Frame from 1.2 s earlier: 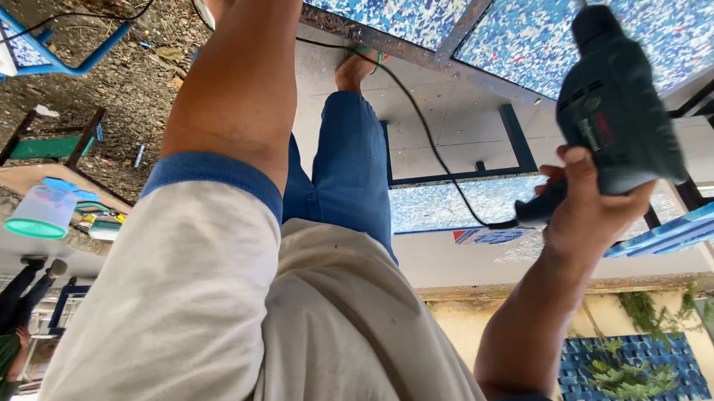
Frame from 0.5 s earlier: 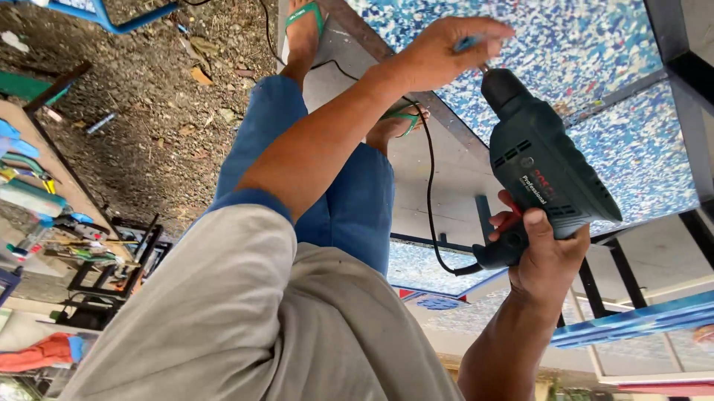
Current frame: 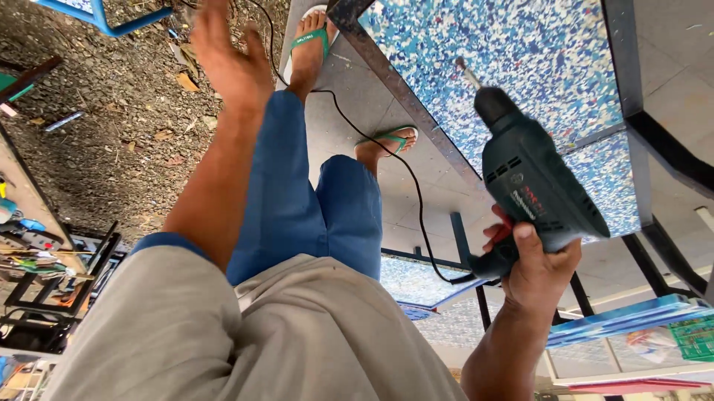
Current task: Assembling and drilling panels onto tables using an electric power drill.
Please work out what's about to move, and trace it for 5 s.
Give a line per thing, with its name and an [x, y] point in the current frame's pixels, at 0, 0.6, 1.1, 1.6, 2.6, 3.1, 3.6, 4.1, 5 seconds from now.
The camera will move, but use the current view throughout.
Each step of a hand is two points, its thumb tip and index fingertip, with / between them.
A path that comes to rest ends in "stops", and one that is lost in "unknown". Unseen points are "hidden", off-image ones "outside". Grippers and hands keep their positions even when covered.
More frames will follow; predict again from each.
dark green Bosch corded power drill: [533, 184] [586, 76] [627, 46] [629, 19] [633, 126] [650, 116] outside outside outside
left hand: [265, 35]/outside [475, 30]/outside [455, 45]/outside [450, 41]/outside [458, 46]/outside [455, 50]/outside [449, 38]/outside outside outside
right hand: [523, 221]/[538, 195] [559, 115]/[582, 107] [598, 83]/[619, 79] [595, 62]/[624, 55] [597, 150]/[636, 149] [614, 142]/[649, 141] [604, 11]/outside outside outside

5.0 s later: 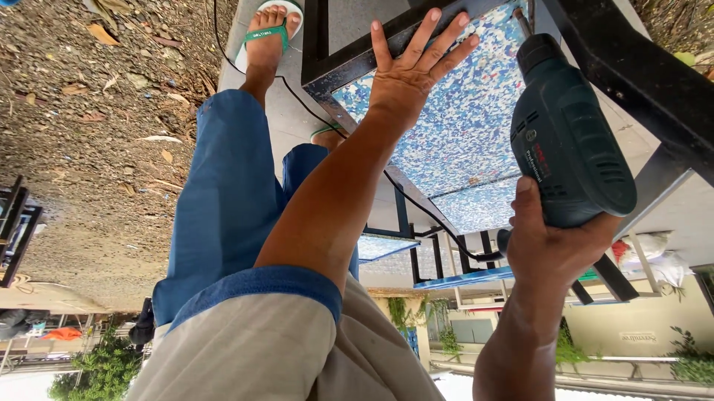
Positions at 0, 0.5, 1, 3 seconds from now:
dark green Bosch corded power drill: [567, 139] [568, 138] [567, 125] [487, 265]
left hand: [394, 60]/[479, 41] [403, 57]/[482, 40] [396, 54]/[485, 35] [407, 98]/[410, 92]
right hand: [525, 179]/[581, 169] [527, 171]/[584, 165] [529, 165]/[588, 157] [474, 304]/[489, 264]

